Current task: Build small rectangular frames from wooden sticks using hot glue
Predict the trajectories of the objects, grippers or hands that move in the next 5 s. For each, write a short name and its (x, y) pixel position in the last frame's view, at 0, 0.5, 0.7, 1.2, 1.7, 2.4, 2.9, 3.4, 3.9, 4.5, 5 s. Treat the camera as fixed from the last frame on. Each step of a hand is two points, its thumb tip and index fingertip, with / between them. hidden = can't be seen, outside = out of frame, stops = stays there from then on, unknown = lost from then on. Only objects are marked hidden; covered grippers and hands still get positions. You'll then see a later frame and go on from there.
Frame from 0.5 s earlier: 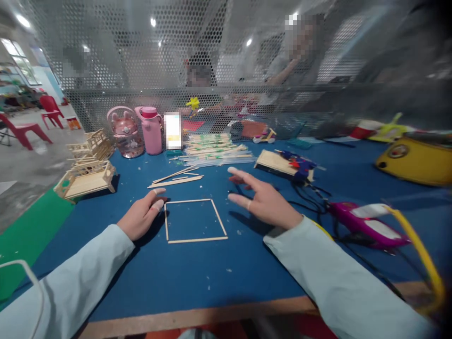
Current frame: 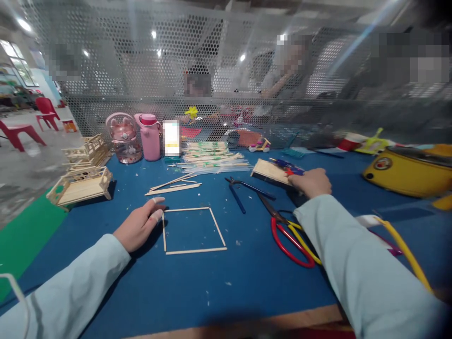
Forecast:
blue hot glue gun: (279, 171) (263, 166) (215, 186) (236, 178) (236, 178) (242, 194) (248, 194) stops
left hand: (194, 211)/(198, 201) (195, 211)/(199, 201) (195, 212)/(200, 202) (196, 213)/(201, 203) (197, 214)/(201, 204) (210, 210)/(211, 204) (225, 215)/(221, 213) (224, 211)/(221, 213) stops

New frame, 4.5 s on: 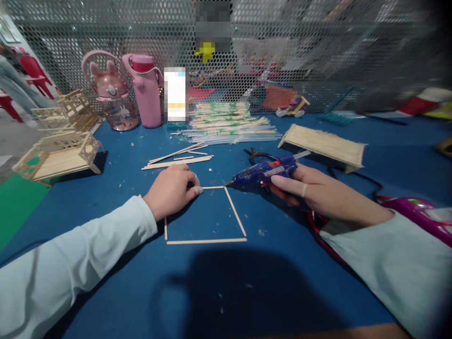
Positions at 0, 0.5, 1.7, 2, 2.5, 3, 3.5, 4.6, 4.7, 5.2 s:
blue hot glue gun: (267, 172) (269, 172) (207, 168) (203, 170) (204, 169) (205, 171) (204, 170) (208, 167) stops
left hand: (233, 188)/(229, 190) (233, 188)/(230, 190) (201, 199)/(186, 210) (207, 208)/(193, 220) (206, 211)/(198, 216) stops
right hand: (295, 178)/(304, 188) (298, 177)/(304, 186) (231, 168)/(234, 171) (225, 171)/(230, 174) (226, 171)/(227, 169) (225, 173)/(229, 171) (224, 173)/(226, 170) (228, 169)/(233, 169) (227, 172)/(231, 171) (227, 172)/(229, 167)

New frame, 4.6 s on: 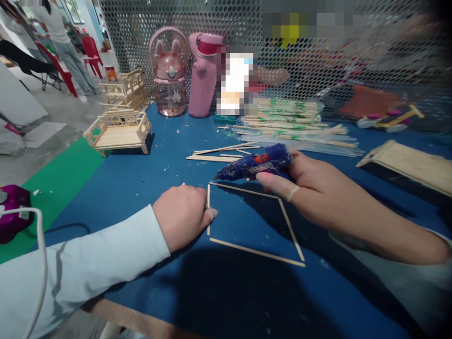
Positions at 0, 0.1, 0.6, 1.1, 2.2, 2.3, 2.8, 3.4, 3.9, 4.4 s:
blue hot glue gun: (258, 165) (256, 166) (260, 166) (307, 186) (267, 231) (267, 231) (268, 229) (288, 223) (404, 240) (424, 295)
left hand: (246, 209)/(231, 210) (246, 209)/(231, 210) (247, 208)/(231, 210) (247, 208)/(231, 210) (244, 206)/(232, 210) (244, 206)/(232, 210) (244, 206)/(232, 210) (245, 206)/(232, 210) (263, 223)/(255, 219) (269, 249)/(262, 251)
right hand: (287, 173)/(287, 172) (285, 175)/(284, 175) (289, 176)/(284, 170) (333, 198)/(322, 200) (301, 246)/(295, 245) (301, 246)/(295, 245) (299, 244)/(296, 245) (318, 241)/(314, 242) (430, 262)/(409, 260) outside/(419, 301)

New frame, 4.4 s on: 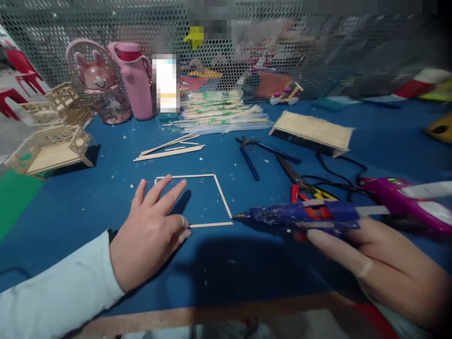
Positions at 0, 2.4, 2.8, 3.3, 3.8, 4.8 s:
blue hot glue gun: (307, 218) (336, 110) (297, 126) (313, 123) stops
left hand: (218, 225)/(216, 229) (218, 220)/(217, 224) (220, 221)/(220, 222) (180, 154)/(191, 152) (198, 203)/(189, 189) (198, 220)/(192, 207)
right hand: (331, 228)/(317, 224) (377, 120)/(388, 101) (342, 120)/(350, 106) (214, 227)/(212, 211) (209, 176)/(203, 174) (208, 176)/(201, 177)

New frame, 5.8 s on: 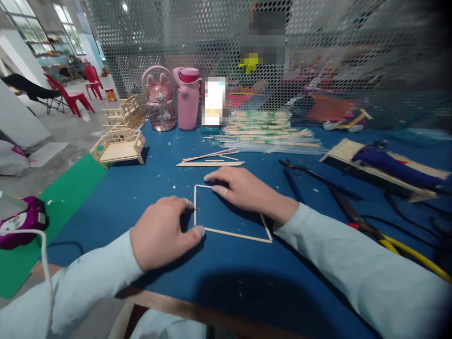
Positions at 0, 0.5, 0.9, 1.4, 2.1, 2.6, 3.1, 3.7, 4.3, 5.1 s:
left hand: (229, 225)/(226, 211) (260, 182)/(260, 184) (263, 193)/(263, 196) (264, 191)/(264, 195) (279, 261)/(278, 196) (280, 246)/(276, 191) (282, 246)/(275, 194) (282, 246)/(275, 195) (282, 246)/(274, 196) (279, 242)/(273, 197)
right hand: (247, 185)/(237, 181) (311, 229)/(310, 219) (308, 249)/(307, 241) (303, 242)/(302, 238) (307, 246)/(301, 222) (302, 213)/(294, 190) (298, 219)/(292, 192) (295, 209)/(291, 190) (286, 207)/(286, 189) (287, 206)/(286, 186)

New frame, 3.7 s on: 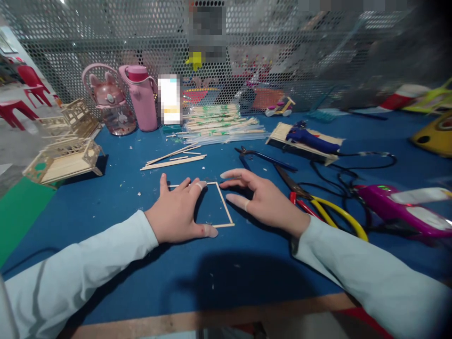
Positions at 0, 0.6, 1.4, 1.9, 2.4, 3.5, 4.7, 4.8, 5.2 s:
left hand: (251, 233)/(241, 186) (251, 232)/(240, 187) (249, 229)/(240, 188) (249, 229)/(242, 183) (190, 167)/(193, 153) (199, 208)/(199, 202) (197, 208)/(203, 205) (198, 208)/(203, 206) (202, 214)/(203, 204)
right hand: (259, 195)/(253, 178) (251, 195)/(249, 178) (252, 194)/(248, 176) (252, 194)/(248, 175) (246, 190)/(243, 174) (217, 226)/(211, 193) stops

